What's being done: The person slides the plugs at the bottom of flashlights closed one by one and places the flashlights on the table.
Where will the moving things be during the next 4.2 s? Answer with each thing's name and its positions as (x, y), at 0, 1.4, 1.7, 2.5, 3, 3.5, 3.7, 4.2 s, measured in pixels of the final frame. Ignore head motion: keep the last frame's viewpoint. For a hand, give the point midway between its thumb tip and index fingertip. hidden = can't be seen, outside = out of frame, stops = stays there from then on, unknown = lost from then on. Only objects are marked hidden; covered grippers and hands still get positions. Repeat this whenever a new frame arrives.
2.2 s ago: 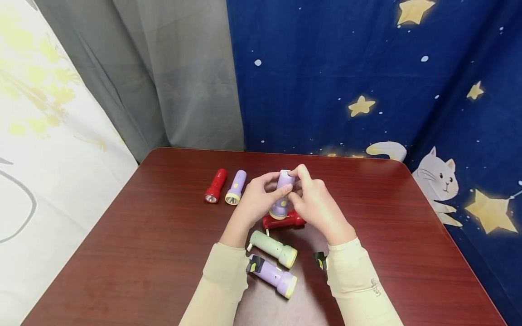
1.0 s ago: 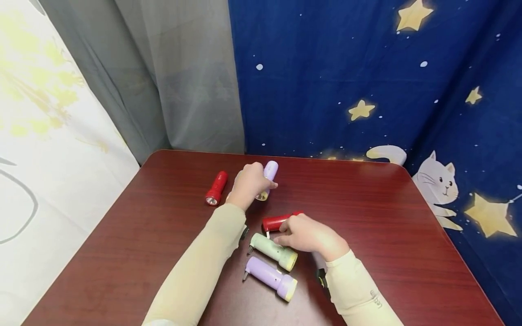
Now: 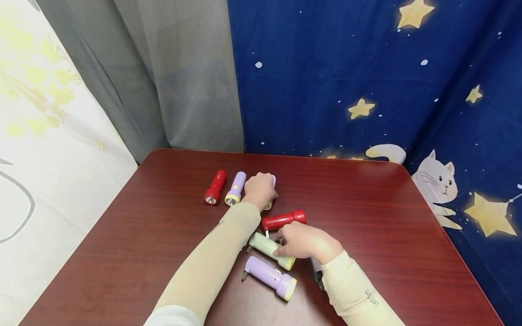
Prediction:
pale green flashlight: (272, 250) (276, 239) (281, 217) (287, 161) (283, 167) (286, 173) (287, 176) (287, 181)
left hand: (268, 192) (272, 176) (284, 169) (278, 156) (278, 159) (283, 165) (284, 166) (290, 171)
right hand: (273, 254) (281, 246) (284, 222) (286, 169) (282, 170) (284, 163) (284, 166) (284, 172)

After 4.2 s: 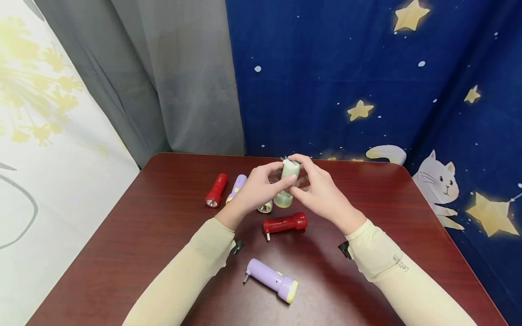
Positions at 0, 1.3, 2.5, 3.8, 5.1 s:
pale green flashlight: (287, 183) (277, 187) (278, 193) (277, 188) (284, 198)
left hand: (290, 173) (294, 185) (292, 184) (279, 168) (277, 176)
right hand: (283, 174) (288, 183) (289, 186) (279, 186) (284, 198)

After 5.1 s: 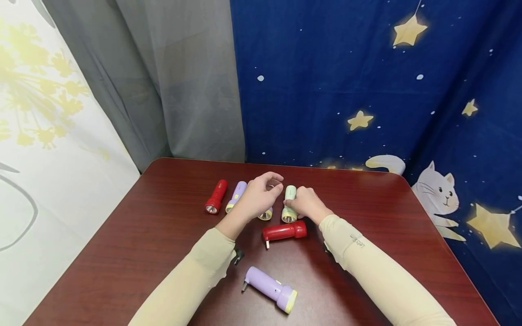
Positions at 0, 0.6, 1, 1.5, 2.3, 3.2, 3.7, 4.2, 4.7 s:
pale green flashlight: (290, 203) (294, 207) (294, 213) stops
red flashlight: (285, 232) (285, 232) (285, 232) (285, 236) (287, 220) (290, 182) (286, 190) (283, 199) (285, 205)
left hand: (279, 183) (279, 185) (277, 186) (276, 187) (268, 182) (283, 179) (288, 182) (290, 191) (293, 196)
right hand: (284, 205) (288, 206) (292, 216) (289, 236) (289, 222) (290, 195) (282, 204) (285, 188) (286, 192)

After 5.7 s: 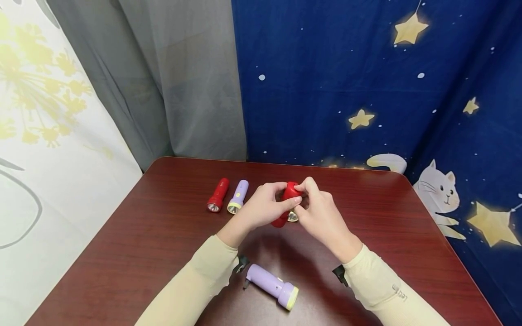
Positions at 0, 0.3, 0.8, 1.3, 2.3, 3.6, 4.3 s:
red flashlight: (285, 204) (287, 204) (289, 193) (313, 187) (313, 204) (315, 206) (313, 197)
left hand: (294, 198) (292, 191) (286, 180) (283, 188) (285, 301) (286, 300) (290, 299)
right hand: (290, 197) (286, 191) (288, 197) (310, 192) (310, 208) (313, 207) (313, 201)

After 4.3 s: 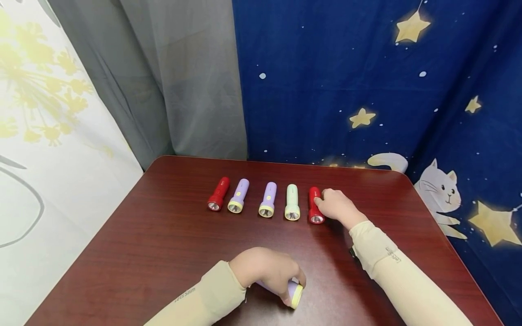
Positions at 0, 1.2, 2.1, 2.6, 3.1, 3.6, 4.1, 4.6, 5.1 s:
purple flashlight with yellow rim: (280, 286) (298, 242) (299, 226) (297, 217) (294, 208) (296, 212) (294, 217) (291, 218) (290, 220)
left hand: (290, 299) (304, 251) (305, 237) (293, 199) (284, 185) (291, 188) (289, 192) stops
right hand: (314, 200) (281, 221) (288, 203) (287, 196) (290, 187) (291, 192) (289, 196) stops

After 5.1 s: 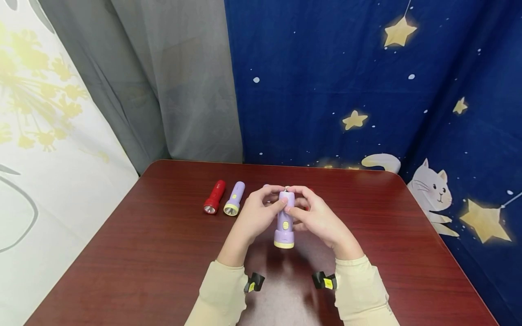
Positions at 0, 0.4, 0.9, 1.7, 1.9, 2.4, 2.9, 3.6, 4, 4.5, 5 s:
left hand: (281, 195) (282, 196) (280, 196) (283, 198) (282, 199) (283, 203) (282, 199) (280, 203) (282, 208) stops

